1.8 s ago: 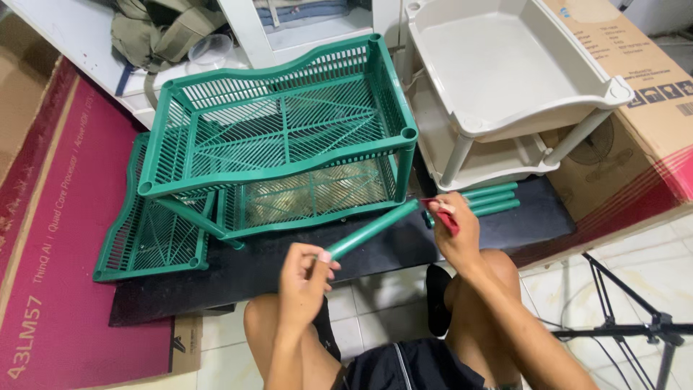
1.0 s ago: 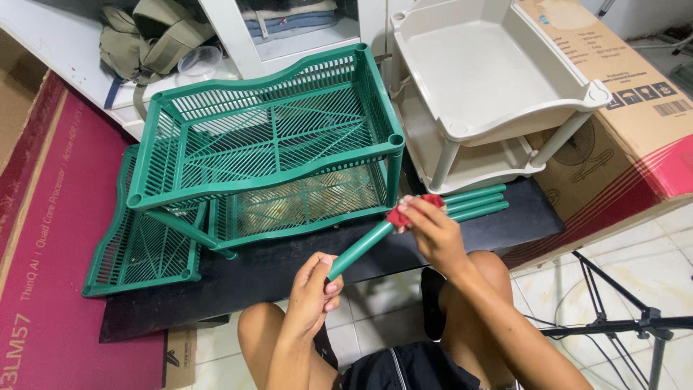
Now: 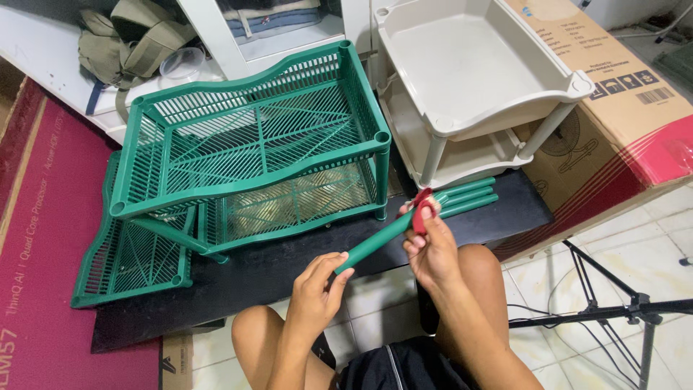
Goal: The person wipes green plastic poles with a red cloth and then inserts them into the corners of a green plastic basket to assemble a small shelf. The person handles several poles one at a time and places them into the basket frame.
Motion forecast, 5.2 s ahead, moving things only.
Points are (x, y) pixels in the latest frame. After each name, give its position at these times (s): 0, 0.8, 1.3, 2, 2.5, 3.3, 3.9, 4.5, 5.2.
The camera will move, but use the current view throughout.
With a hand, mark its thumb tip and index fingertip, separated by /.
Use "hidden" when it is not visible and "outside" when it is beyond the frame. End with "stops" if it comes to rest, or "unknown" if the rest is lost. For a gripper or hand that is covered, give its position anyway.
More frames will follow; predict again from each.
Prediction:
green plastic pole: (388, 234) (381, 235) (359, 247) (390, 219) (384, 242) (341, 228) (353, 242) (379, 222) (365, 247)
red cloth: (421, 212) (349, 257) (388, 229) (362, 248) (408, 228) (366, 226) (365, 233) (356, 250) (447, 206)
left hand: (350, 270)/(345, 256) (332, 258)/(338, 266) (309, 263)/(312, 278) (352, 270)/(347, 256) (348, 284)/(339, 269) (310, 264)/(309, 269) (308, 260)/(314, 268) (339, 266)/(335, 252) (314, 277)/(313, 266)
right hand: (431, 210)/(414, 207) (366, 276)/(339, 250) (402, 240)/(382, 223) (364, 256)/(344, 244) (410, 222)/(398, 222) (370, 252)/(369, 215) (373, 247)/(355, 228) (364, 254)/(353, 241) (439, 207)/(439, 199)

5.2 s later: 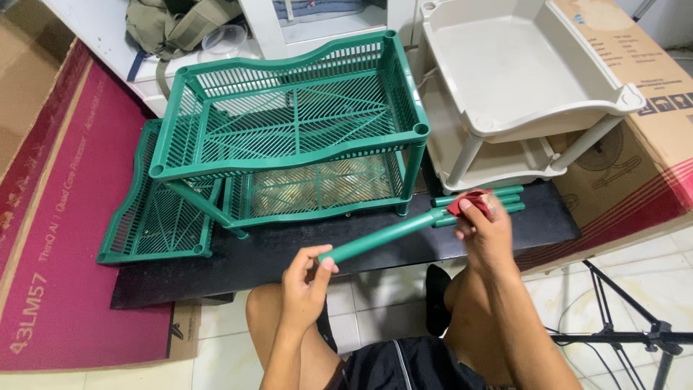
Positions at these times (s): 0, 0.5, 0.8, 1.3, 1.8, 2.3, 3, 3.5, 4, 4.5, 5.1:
green plastic pole: (383, 236) (387, 226) (379, 230) (394, 236) (357, 241) (383, 218) (360, 215) (406, 212) (392, 231) (396, 230) (370, 239)
red cloth: (470, 204) (387, 227) (427, 203) (381, 236) (433, 204) (373, 223) (433, 186) (398, 216) (445, 204) (366, 231) (415, 214)
left hand: (331, 260)/(330, 249) (337, 242)/(344, 249) (328, 246)/(333, 255) (342, 251)/(347, 255) (315, 258)/(318, 265) (326, 240)/(334, 246) (298, 253)/(305, 249) (363, 255)/(355, 240) (348, 264)/(341, 248) (340, 248)/(344, 252) (311, 249)/(319, 255)
right hand: (461, 204)/(462, 197) (371, 247)/(360, 227) (412, 219)/(405, 205) (373, 254)/(363, 232) (409, 225)/(409, 208) (364, 241)/(355, 220) (438, 178)/(421, 181) (411, 210)/(397, 210) (467, 192)/(449, 192) (358, 255)/(348, 233) (405, 234)/(401, 223)

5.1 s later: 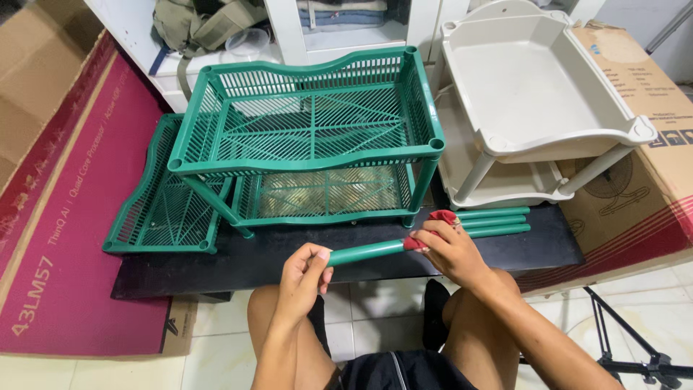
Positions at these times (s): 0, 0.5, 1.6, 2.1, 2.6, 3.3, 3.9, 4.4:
green plastic pole: (384, 248) (403, 225) (355, 231) (396, 86) (445, 74) (440, 81) (445, 84) (447, 84)
red cloth: (431, 229) (386, 257) (416, 226) (461, 153) (450, 172) (443, 169) stops
left hand: (326, 252)/(333, 260) (369, 264)/(362, 250) (343, 242)/(340, 225) (419, 77)/(414, 68) (489, 52)/(468, 40) (486, 55)/(472, 39) (479, 60)/(466, 44) (480, 67)/(476, 60)
right hand: (419, 248)/(416, 236) (420, 243)/(388, 242) (431, 211)/(413, 219) (461, 153)/(458, 137) (450, 150)/(447, 143) (427, 162)/(432, 149) (427, 155)/(429, 142) (428, 161)/(430, 147)

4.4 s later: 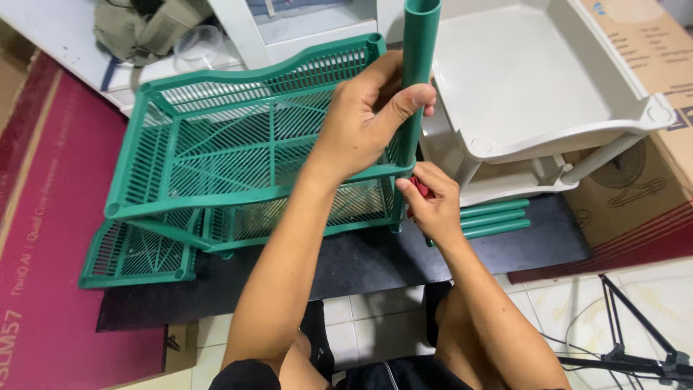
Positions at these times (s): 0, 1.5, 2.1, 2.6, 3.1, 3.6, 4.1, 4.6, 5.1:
green plastic pole: (414, 87) (416, 86) (430, 77) (426, 81) (422, 83) (427, 78) (426, 93) (407, 100) (414, 99)
red cloth: (419, 186) (417, 222) (409, 223) (405, 228) (408, 238) (404, 240) (398, 235) (424, 196) (433, 115)
green two-tier basket shelf: (271, 149) (271, 149) (270, 150) (268, 154) (271, 157) (277, 131) (284, 130) (262, 152) (287, 133)
left hand: (430, 94)/(429, 78) (188, 211)/(177, 211) (116, 230)/(159, 218) (118, 235)/(163, 226) (113, 231)/(163, 222) (107, 175)/(152, 171) (143, 162)/(177, 159) (187, 189)/(183, 190) (396, 187)/(399, 180)
right hand: (398, 182)/(400, 164) (399, 213)/(405, 198) (398, 209)/(399, 192) (397, 211)/(399, 194) (399, 224)/(402, 206) (393, 225)/(397, 206) (387, 220)/(394, 204) (416, 168)/(414, 161) (410, 101)/(404, 114)

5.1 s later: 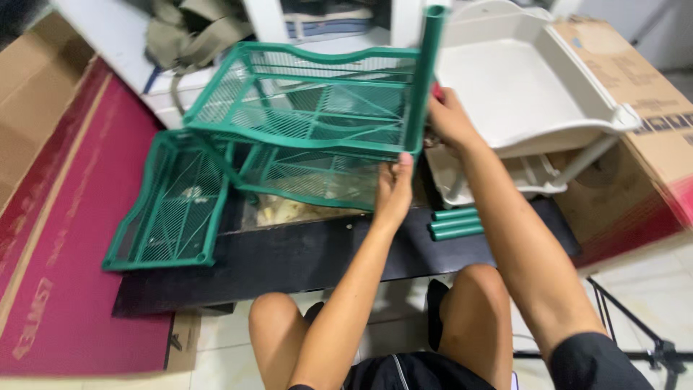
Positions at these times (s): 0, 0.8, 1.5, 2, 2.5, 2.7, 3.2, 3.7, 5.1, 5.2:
green plastic pole: (423, 81) (277, 159) (211, 113) (203, 98) (203, 105) stops
red cloth: (435, 103) (412, 131) (406, 158) (407, 157) (479, 195) (505, 201) (539, 211) (463, 175) (351, 219) (353, 221)
green two-tier basket shelf: (314, 116) (301, 133) (318, 112) (318, 108) stops
green plastic pole: (468, 232) (468, 232) (468, 232) (468, 232) (468, 232) (468, 232) (485, 216) (415, 193) (400, 209) (387, 211)
left hand: (405, 157)/(406, 158) (292, 224)/(320, 219) (242, 182)/(279, 178) (235, 178)/(273, 173) (389, 218)/(387, 217) (467, 220)/(468, 210) (485, 224)/(483, 210) (412, 210)/(406, 191) (345, 226)/(346, 221) (337, 229)/(340, 223)
right hand: (418, 89)/(412, 103) (396, 124)/(402, 135) (386, 152)/(394, 159) (388, 151)/(392, 151) (463, 191)/(466, 193) (494, 196)/(498, 198) (532, 200)/(531, 207) (451, 168)/(451, 160) (368, 239)/(345, 204) (367, 231)/(349, 205)

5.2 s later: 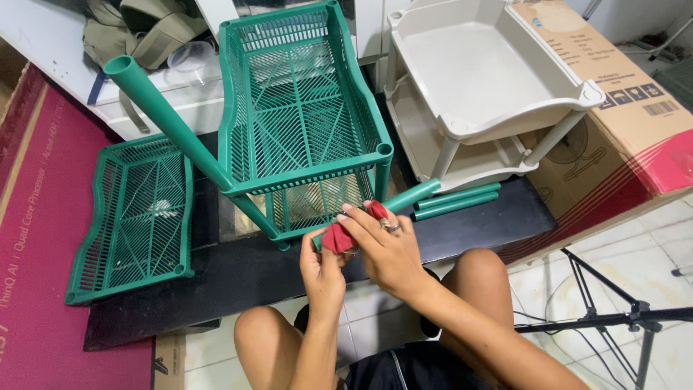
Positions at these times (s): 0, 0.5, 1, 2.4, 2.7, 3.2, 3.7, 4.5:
red cloth: (349, 231) (421, 198) (388, 227) (418, 204) (424, 224) (384, 264) (411, 236) (415, 229)
green plastic pole: (379, 212) (367, 219) (409, 217) (376, 232) (374, 221) (394, 233) (382, 246) (367, 231)
left hand: (331, 238)/(333, 231) (320, 238)/(325, 233) (372, 246)/(362, 233) (332, 246)/(336, 258) (333, 250)/(337, 248) (360, 257)/(354, 249) (353, 258)/(353, 262) (321, 253)/(324, 251)
right hand: (364, 240)/(343, 215) (427, 202)/(414, 186) (385, 235)/(375, 219) (416, 210)/(412, 203) (432, 205)/(431, 193) (394, 225)/(380, 234) (453, 212)/(438, 209) (424, 217)/(410, 213)

